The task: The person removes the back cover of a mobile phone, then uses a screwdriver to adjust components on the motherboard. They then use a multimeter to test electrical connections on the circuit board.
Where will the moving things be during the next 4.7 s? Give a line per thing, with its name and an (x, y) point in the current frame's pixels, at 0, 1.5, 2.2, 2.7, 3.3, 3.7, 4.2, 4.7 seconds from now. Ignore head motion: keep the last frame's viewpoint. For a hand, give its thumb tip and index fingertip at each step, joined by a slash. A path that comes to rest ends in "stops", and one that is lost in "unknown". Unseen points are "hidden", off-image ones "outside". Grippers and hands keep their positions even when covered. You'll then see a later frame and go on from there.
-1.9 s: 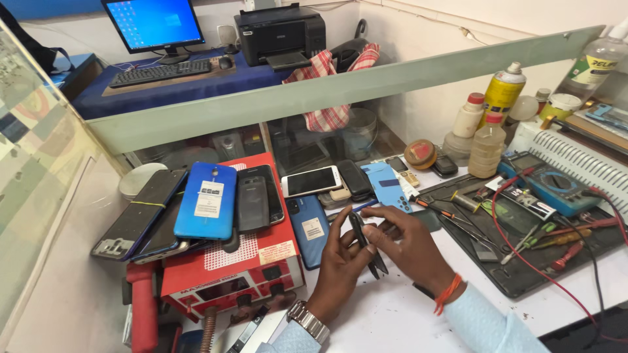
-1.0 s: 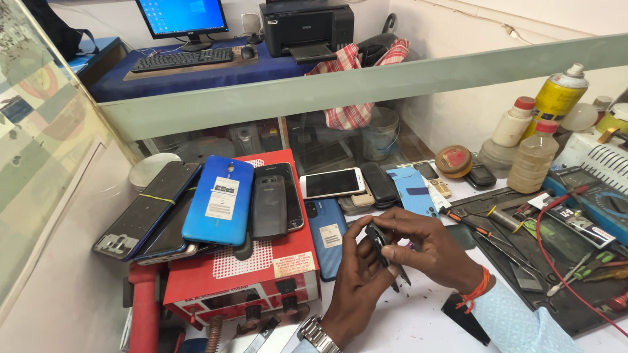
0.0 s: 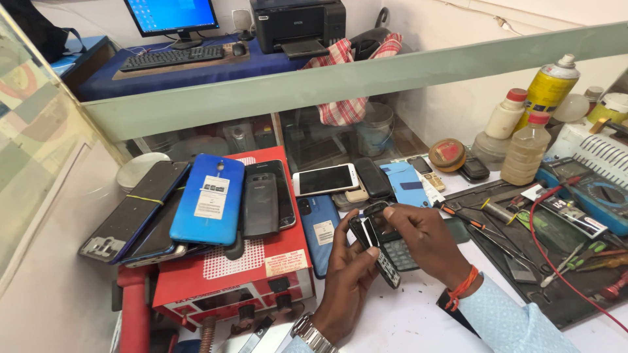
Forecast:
black feature phone body with exposed circuit board: (375, 251) (365, 253) (367, 258) (366, 256) stops
black phone front cover with keypad: (392, 237) (400, 229) (397, 253) (391, 243) (421, 221) (415, 226) (397, 203) (411, 223)
left hand: (375, 250)/(357, 212) (339, 236)/(373, 228) (337, 233)/(377, 228) (334, 231)/(374, 222) (328, 236)/(368, 225) (329, 233)/(368, 224) (329, 232)/(371, 225) (327, 231)/(366, 222)
right hand: (389, 213)/(379, 222) (403, 196)/(386, 210) (393, 217)/(379, 240) (394, 214)/(373, 227) (432, 176)/(378, 192) (419, 188)/(397, 214) (415, 190)/(392, 195) (407, 192)/(411, 210)

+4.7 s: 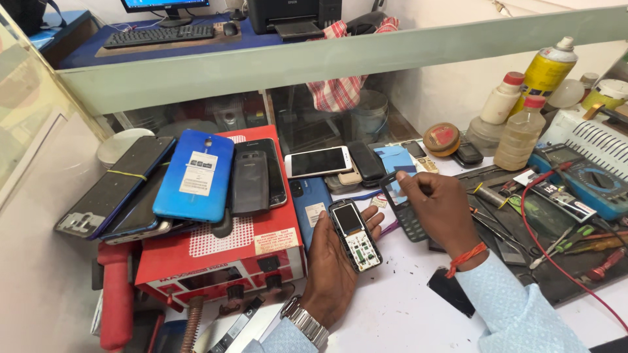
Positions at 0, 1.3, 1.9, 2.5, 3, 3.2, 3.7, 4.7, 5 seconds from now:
black feature phone body with exposed circuit board: (354, 235) (347, 231) (358, 235) (373, 297) (373, 309) stops
black phone front cover with keypad: (404, 206) (401, 229) stops
left hand: (319, 214)/(359, 206) (317, 212)/(353, 201) (324, 205)/(370, 201) (320, 216)/(329, 182) (322, 218)/(337, 186) (315, 222)/(336, 183) (366, 244)/(337, 176) outside (344, 297)/(325, 287)
right hand: (400, 176)/(404, 195) (362, 221)/(365, 228) (365, 224)/(368, 234) (371, 283)/(380, 288) (369, 279)/(388, 295) (368, 256)/(384, 275) (401, 194)/(360, 174) (349, 207)/(337, 207) (357, 253)/(350, 233)

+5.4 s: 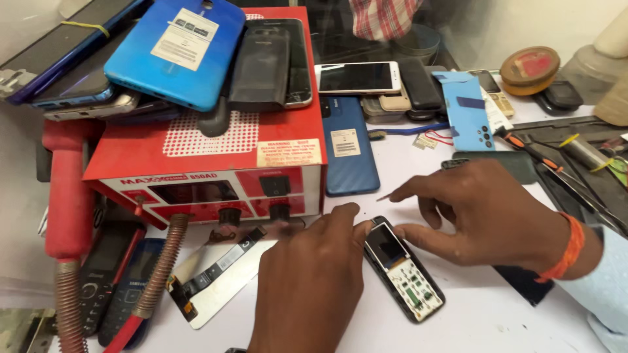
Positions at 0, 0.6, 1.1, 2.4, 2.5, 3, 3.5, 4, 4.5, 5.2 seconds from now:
black feature phone body with exposed circuit board: (402, 270) (398, 262) (444, 211) (432, 223) (429, 224) (423, 234) (412, 242) (402, 241) (403, 247) (403, 266)
left hand: (365, 228)/(349, 218) (362, 236)/(345, 216) (362, 239)/(345, 203) (401, 230)/(361, 180) (399, 228)/(361, 180) (404, 226)/(364, 181) (395, 226)/(369, 173) (363, 212)/(369, 184) (365, 212)/(373, 187) (375, 222)/(389, 205)
right hand: (396, 237)/(389, 199) (385, 279)/(398, 219) (442, 168)/(406, 199) (427, 180)/(393, 216) (425, 180)/(392, 216) (425, 198)/(370, 212) (401, 241)/(368, 190) (406, 225)/(385, 176) (398, 261)/(375, 192) (404, 196)/(392, 235)

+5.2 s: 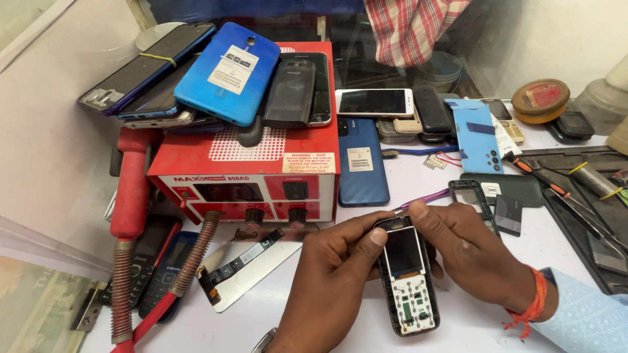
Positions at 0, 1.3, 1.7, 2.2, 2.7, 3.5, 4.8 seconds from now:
black feature phone body with exposed circuit board: (407, 276) (392, 264) (387, 268) (394, 271) (394, 271) (405, 283) (420, 187)
left hand: (383, 232)/(397, 218) (374, 227)/(379, 211) (369, 228)/(364, 212) (370, 230)/(364, 210) (510, 350)/(511, 333) (383, 144)/(429, 146) (394, 165)/(435, 171)
right hand: (413, 212)/(401, 249) (456, 166)/(420, 178) (425, 170)/(438, 155) (410, 192)/(420, 175) (419, 207)/(415, 198) (444, 274)/(384, 260) (460, 171)/(439, 136)

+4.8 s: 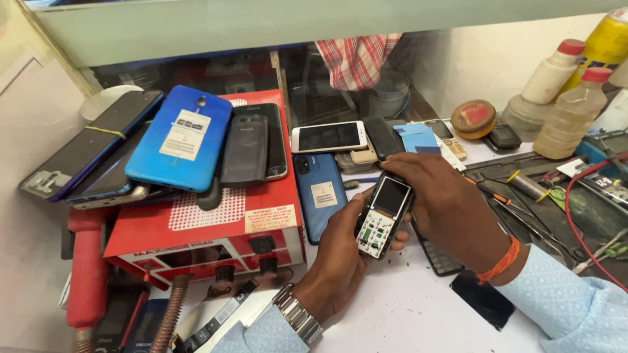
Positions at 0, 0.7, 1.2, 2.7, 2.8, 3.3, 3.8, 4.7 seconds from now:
black feature phone body with exposed circuit board: (382, 216) (376, 204) (380, 208) (382, 208) (381, 208) (364, 197) (367, 197) (361, 194)
left hand: (356, 195)/(394, 194) (358, 193)/(387, 191) (368, 196)/(391, 185) (375, 199)/(387, 182) (368, 198)/(387, 183) (342, 187)/(375, 186) (346, 188)/(380, 192) (344, 189)/(374, 192)
right hand: (416, 193)/(392, 164) (392, 193)/(386, 182) (392, 190)/(384, 186) (389, 199)/(385, 189) (389, 191)/(385, 182) (388, 240)/(388, 219) (388, 241)/(387, 223) (389, 245)/(388, 230)

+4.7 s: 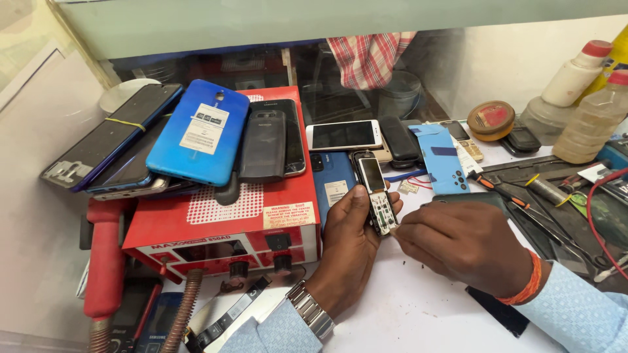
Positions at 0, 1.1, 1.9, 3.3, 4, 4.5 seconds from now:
black feature phone body with exposed circuit board: (376, 193) (381, 198) (388, 221) (397, 240) (383, 216) (380, 215)
left hand: (357, 189)/(387, 192) (358, 187)/(396, 192) (372, 199)/(402, 215) (390, 212)/(414, 231) (362, 194)/(391, 205) (355, 196)/(389, 203)
right hand: (403, 247)/(402, 231) (401, 243)/(397, 222) (402, 275)/(384, 237) (405, 287)/(392, 244) (405, 240)/(398, 214) (408, 222)/(391, 190)

